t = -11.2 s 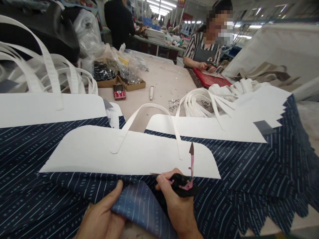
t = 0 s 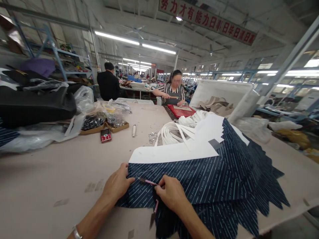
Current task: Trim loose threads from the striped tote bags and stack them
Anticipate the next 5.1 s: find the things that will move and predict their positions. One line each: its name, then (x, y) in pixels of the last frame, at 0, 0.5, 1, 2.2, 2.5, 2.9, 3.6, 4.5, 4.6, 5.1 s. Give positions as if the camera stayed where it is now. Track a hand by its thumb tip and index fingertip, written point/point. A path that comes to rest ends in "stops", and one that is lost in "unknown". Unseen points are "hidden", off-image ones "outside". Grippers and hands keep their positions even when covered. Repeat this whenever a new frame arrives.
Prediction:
pink and black thread snips: (158, 196) (180, 188) (166, 189) (159, 192) (156, 192) (156, 191) (158, 190) (146, 211) (145, 212) (143, 215)
striped tote bag panel: (174, 171) (148, 183) (92, 209) (92, 209) (117, 202) (117, 199) (121, 186) (87, 225) (86, 227) (85, 224)
right hand: (160, 186)/(159, 188) (178, 180)/(174, 177) (168, 181)/(170, 173) unknown

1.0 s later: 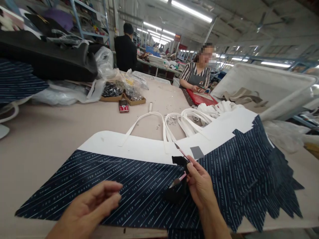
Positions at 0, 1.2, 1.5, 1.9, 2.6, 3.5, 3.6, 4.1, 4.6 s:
pink and black thread snips: (182, 169) (175, 169) (172, 169) (172, 168) (174, 168) (162, 182) (161, 183) (159, 184) (153, 185)
striped tote bag panel: (122, 173) (122, 173) (136, 167) (138, 166) (143, 155) (111, 176) stops
left hand: (119, 195)/(116, 187) (141, 172)/(141, 175) (74, 154)/(52, 148) (99, 153)/(93, 150) (131, 153)/(129, 151) (106, 189)/(112, 186) (105, 192)/(111, 186) (108, 188)/(112, 181) (108, 192)/(115, 185)

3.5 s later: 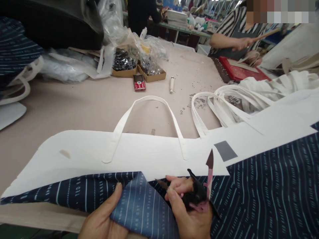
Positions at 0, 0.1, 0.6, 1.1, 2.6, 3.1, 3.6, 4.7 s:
pink and black thread snips: (197, 193) (196, 194) (191, 193) (182, 190) hidden hidden (303, 221) (228, 187)
striped tote bag panel: (130, 176) (128, 177) (128, 178) (126, 181) (67, 170) (62, 154) (64, 156) (64, 156)
striped tote bag panel: hidden hidden hidden hidden (214, 151) (214, 151) (214, 151) (157, 179)
left hand: (125, 183)/(132, 175) (124, 186)/(130, 175) (127, 185)/(132, 172) (127, 189)/(135, 177) (47, 172)/(57, 157) outside (166, 186)/(155, 167) (114, 178)/(111, 161)
right hand: (170, 187)/(174, 198) (170, 188)/(174, 197) (166, 188)/(169, 199) (161, 190)/(162, 199) unknown

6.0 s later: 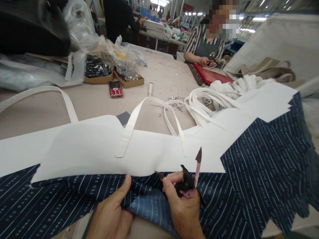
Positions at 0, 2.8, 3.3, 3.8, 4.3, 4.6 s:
pink and black thread snips: (187, 182) (270, 220) (204, 186) (188, 190) (186, 185) (185, 186)
striped tote bag panel: (130, 176) (9, 171) stops
striped tote bag panel: hidden (214, 175) (184, 177) (157, 179) (131, 181) (130, 181)
left hand: (135, 174)/(133, 163) (189, 191)/(182, 187) unknown
right hand: (167, 178)/(168, 186) (242, 202)/(243, 209) (185, 181)/(187, 192) (166, 186)/(169, 197) (165, 182)/(166, 190) (165, 182)/(166, 190)

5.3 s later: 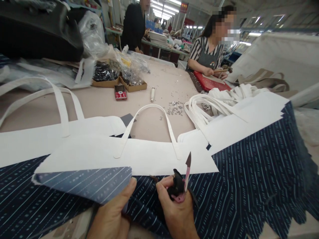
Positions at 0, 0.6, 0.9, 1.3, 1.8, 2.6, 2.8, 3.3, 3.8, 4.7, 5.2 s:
pink and black thread snips: (177, 186) (184, 184) (181, 185) (188, 186) (188, 186) (182, 186) (183, 188) (209, 193) (239, 198) outside (225, 195)
striped tote bag panel: (132, 175) (131, 177) (130, 178) (129, 178) (128, 179) (125, 181) (136, 182) (98, 177) (31, 168) stops
striped tote bag panel: hidden hidden hidden hidden hidden hidden hidden (203, 146) (203, 146) (220, 155) hidden
left hand: (136, 179)/(129, 165) (139, 183)/(132, 165) (141, 185)/(135, 167) (140, 184)/(132, 164) (136, 181)/(132, 166) (130, 180)/(131, 172) (120, 175)/(125, 169) unknown
right hand: (160, 183)/(160, 189) (164, 181)/(167, 190) (162, 181)/(164, 192) (168, 181)/(171, 194) (168, 182)/(170, 196) (163, 183)/(166, 195) (163, 184)/(167, 197) unknown

